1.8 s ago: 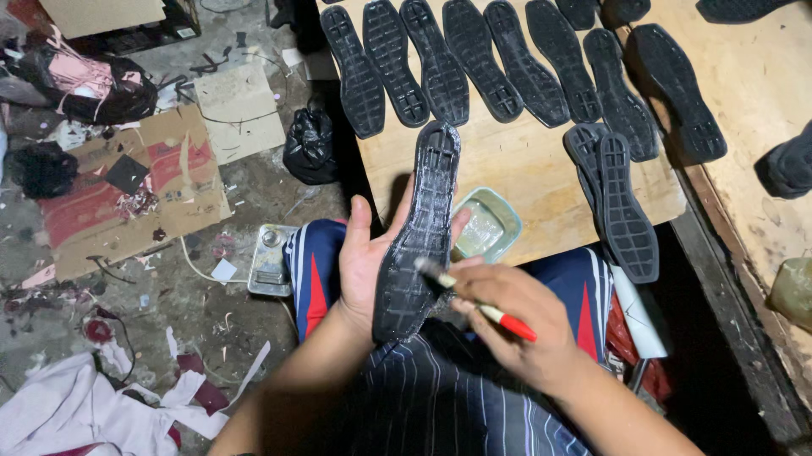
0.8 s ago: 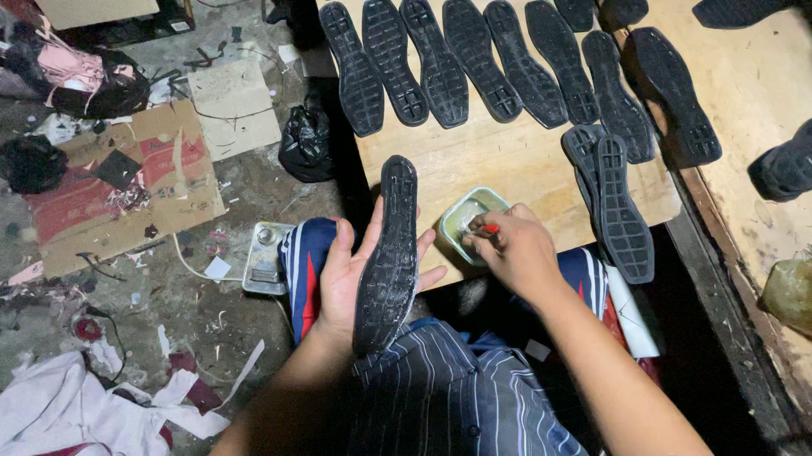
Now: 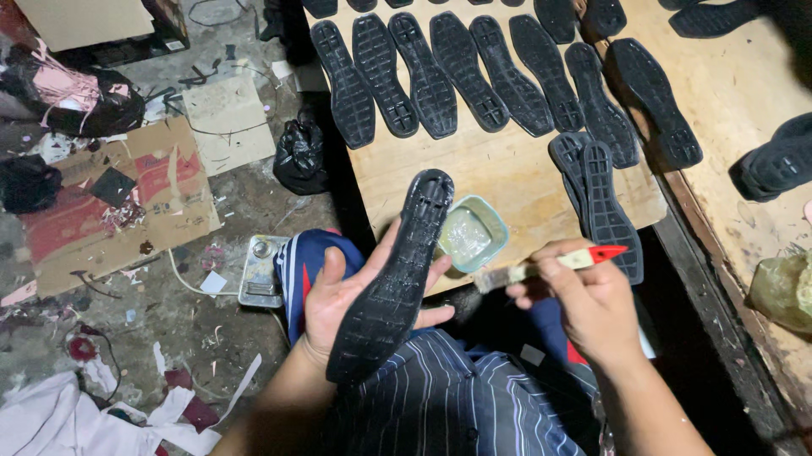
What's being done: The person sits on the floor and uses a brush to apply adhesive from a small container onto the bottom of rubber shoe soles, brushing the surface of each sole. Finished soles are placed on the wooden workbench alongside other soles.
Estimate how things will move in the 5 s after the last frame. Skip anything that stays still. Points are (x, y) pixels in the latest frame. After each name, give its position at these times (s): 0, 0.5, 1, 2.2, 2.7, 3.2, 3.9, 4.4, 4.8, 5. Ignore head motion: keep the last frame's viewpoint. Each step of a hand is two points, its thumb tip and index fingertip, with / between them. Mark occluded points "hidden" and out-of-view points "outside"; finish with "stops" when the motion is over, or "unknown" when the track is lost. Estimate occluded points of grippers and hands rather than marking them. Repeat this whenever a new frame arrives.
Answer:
black rubber shoe sole: (396, 279) (411, 286) (419, 278) (414, 236) (403, 213) (409, 206) (432, 234) (415, 283) (411, 311) (404, 322)
brush with red-tipped handle: (552, 266) (548, 246) (527, 255) (509, 284) (506, 321) (463, 366) (456, 365) (543, 314) (536, 238) (529, 255)
left hand: (326, 248)/(412, 216) (346, 258)/(432, 230) (348, 240)/(438, 221) (339, 194)/(428, 170) (327, 186)/(405, 158) (339, 181)/(411, 144) (359, 201)/(447, 174) (318, 222)/(439, 192) (352, 236)/(451, 227) (353, 248)/(450, 234)
right hand: (543, 263)/(533, 258) (530, 254)/(538, 241) (513, 265)/(514, 248) (500, 301)/(502, 282) (493, 332)/(493, 316) (451, 371)/(452, 348) (437, 382)/(434, 355) (519, 326)/(521, 303) (515, 248)/(521, 230) (517, 254)/(525, 236)

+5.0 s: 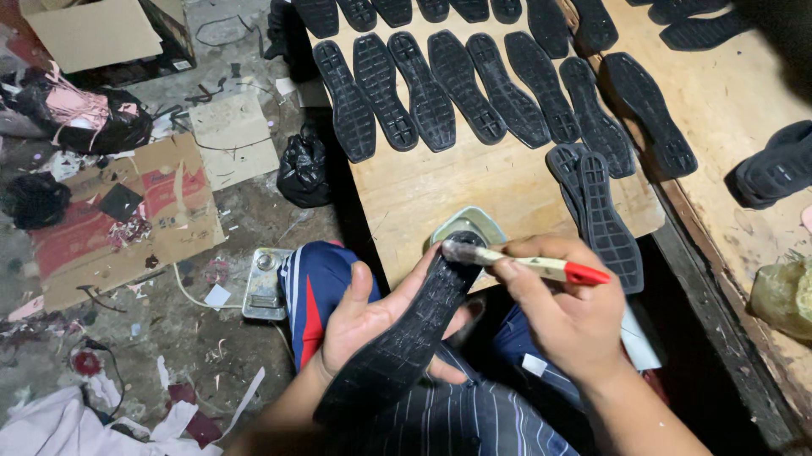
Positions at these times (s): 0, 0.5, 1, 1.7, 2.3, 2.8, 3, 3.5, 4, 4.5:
black rubber shoe sole: (406, 332) (401, 331) (409, 290) (387, 233) (406, 301) (441, 329) (441, 337) (453, 337) (441, 355) (675, 212)
brush with red-tipped handle: (527, 263) (579, 242) (525, 263) (526, 315) (509, 249) (514, 243) stops
left hand: (355, 260)/(450, 245) (347, 262)/(438, 248) (347, 237)/(433, 232) (316, 193)/(394, 161) (344, 237)/(443, 245) (403, 249)/(493, 297) (408, 251)/(490, 306) (427, 251)/(505, 310) (405, 251)/(467, 320) (296, 216)/(317, 210)
right hand: (515, 263)/(523, 245) (557, 247)/(562, 236) (511, 269)/(513, 247) (501, 311)/(504, 293) (514, 244)/(530, 226) (515, 320)/(505, 243) (520, 327)/(512, 259) (549, 319)/(536, 236) (540, 371)/(523, 274) (744, 283)/outside

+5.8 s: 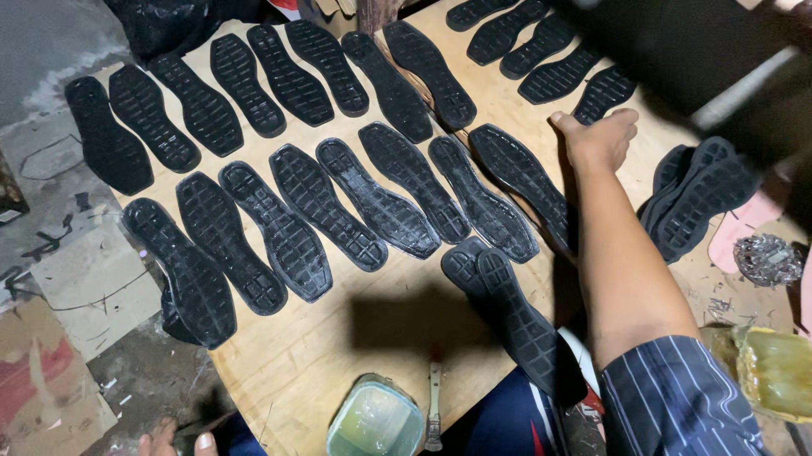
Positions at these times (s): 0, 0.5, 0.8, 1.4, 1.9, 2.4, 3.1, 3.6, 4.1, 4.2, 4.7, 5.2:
black rubber shoe sole: (608, 91) (595, 106) stops
brush with red-tipped handle: (434, 399) (434, 399) (434, 399) (434, 399) (436, 383) (485, 365) (393, 423) outside outside outside outside outside
black rubber shoe sole: (527, 323) (527, 323) (518, 321) (445, 428) outside outside outside outside outside outside outside outside
left hand: (198, 409)/(156, 402) (210, 418)/(172, 404) (207, 434)/(165, 420) outside outside outside outside outside outside outside outside outside
right hand: (553, 116)/(620, 112) (560, 149)/(580, 141) (503, 359)/(526, 305) outside/(475, 443) (431, 382)/(455, 344) (469, 371)/(472, 359) (386, 437)/(387, 422) (454, 455)/(442, 442) outside outside outside outside

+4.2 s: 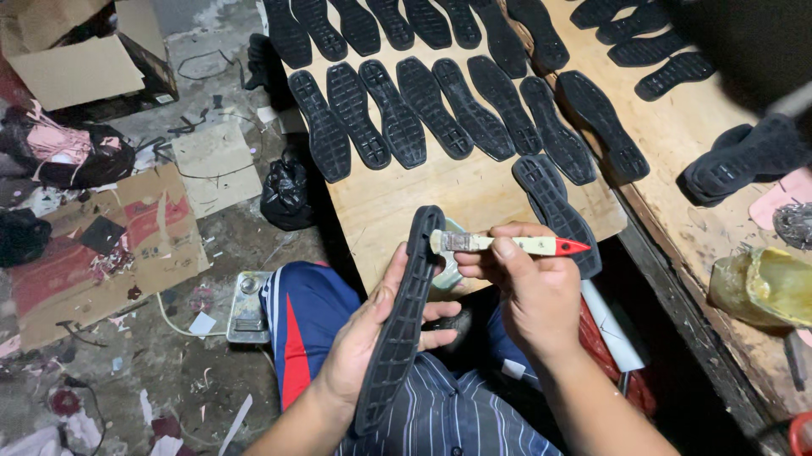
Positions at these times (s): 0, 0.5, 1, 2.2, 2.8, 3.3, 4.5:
brush with red-tipped handle: (510, 244) (477, 297) (525, 251) (508, 292) (514, 277) (493, 259) (476, 241)
black rubber shoe sole: (401, 319) (402, 315) (386, 339) (373, 340) (378, 343) (375, 348) (351, 311)
left hand: (381, 289)/(409, 246) (377, 285)/(407, 241) (372, 335)/(414, 263) (345, 321)/(403, 269) (355, 323)/(409, 260) (353, 332)/(405, 266) (323, 298)/(369, 271)
right hand: (508, 241)/(497, 229) (463, 301)/(461, 285) (503, 250)/(507, 234) (480, 295)/(482, 278) (487, 283)/(489, 266) (477, 265)/(478, 253) (467, 240)/(471, 232)

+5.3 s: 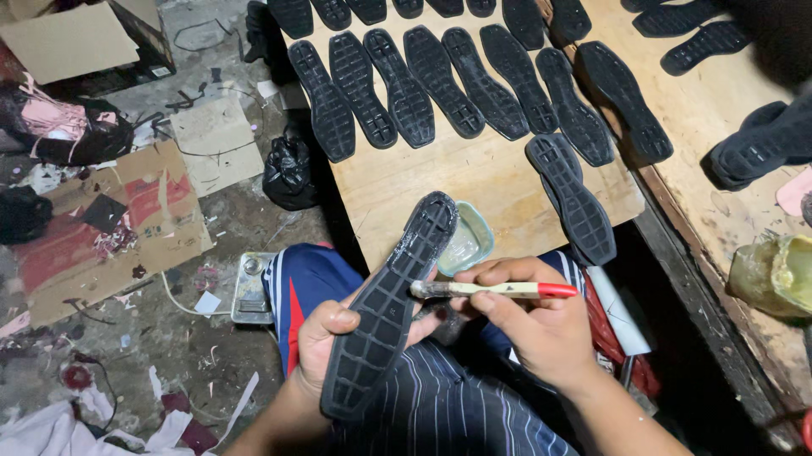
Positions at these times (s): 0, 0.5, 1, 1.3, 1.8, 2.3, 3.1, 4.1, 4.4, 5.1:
brush with red-tipped handle: (494, 290) (484, 306) (502, 280) (479, 332) (494, 313) (519, 267) (476, 232) (483, 301) (467, 314) (479, 339)
black rubber shoe sole: (388, 305) (390, 301) (399, 293) (387, 276) (395, 245) (360, 235) (359, 253) (412, 240) (414, 239) (394, 218)
left hand: (348, 315)/(419, 262) (351, 315)/(414, 248) (357, 309)/(420, 237) (343, 276)/(407, 235) (348, 262)/(395, 194) (322, 260)/(348, 186) (323, 262)/(354, 201) (353, 213)/(408, 172) (351, 206)/(416, 175) (312, 198)/(389, 158)
right hand: (490, 298)/(489, 281) (480, 314)/(476, 299) (483, 298)/(480, 285) (467, 348)/(463, 331) (468, 323)/(471, 305) (497, 270)/(492, 250) (469, 237)/(475, 225) (457, 310)/(456, 294) (446, 329)/(440, 312) (455, 357)/(452, 338)

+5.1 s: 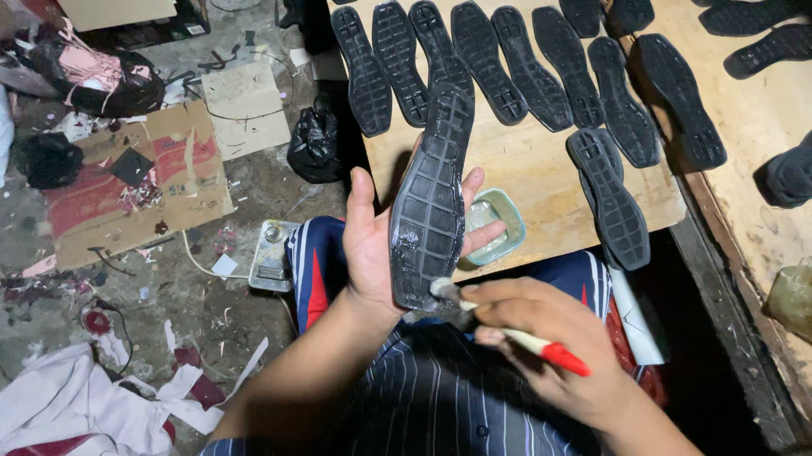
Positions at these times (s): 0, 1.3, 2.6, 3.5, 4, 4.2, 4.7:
brush with red-tipped handle: (510, 331) (499, 290) (593, 206) (548, 233) (592, 236) (541, 213) (488, 235)
black rubber shoe sole: (431, 199) (448, 244) (436, 275) (397, 304) (391, 304) (378, 289) (372, 285)
left hand: (351, 170)/(433, 137) (364, 211)/(465, 183) (351, 226)/(461, 213) (363, 251)/(438, 230) (357, 251)/(428, 232) (340, 236)/(426, 238) (323, 237)/(401, 227)
right hand: (482, 346)/(483, 326) (474, 297)/(477, 280) (556, 202)/(560, 182) (529, 236)/(535, 219) (567, 233)/(577, 217) (534, 220)/(535, 206) (479, 242)/(483, 230)

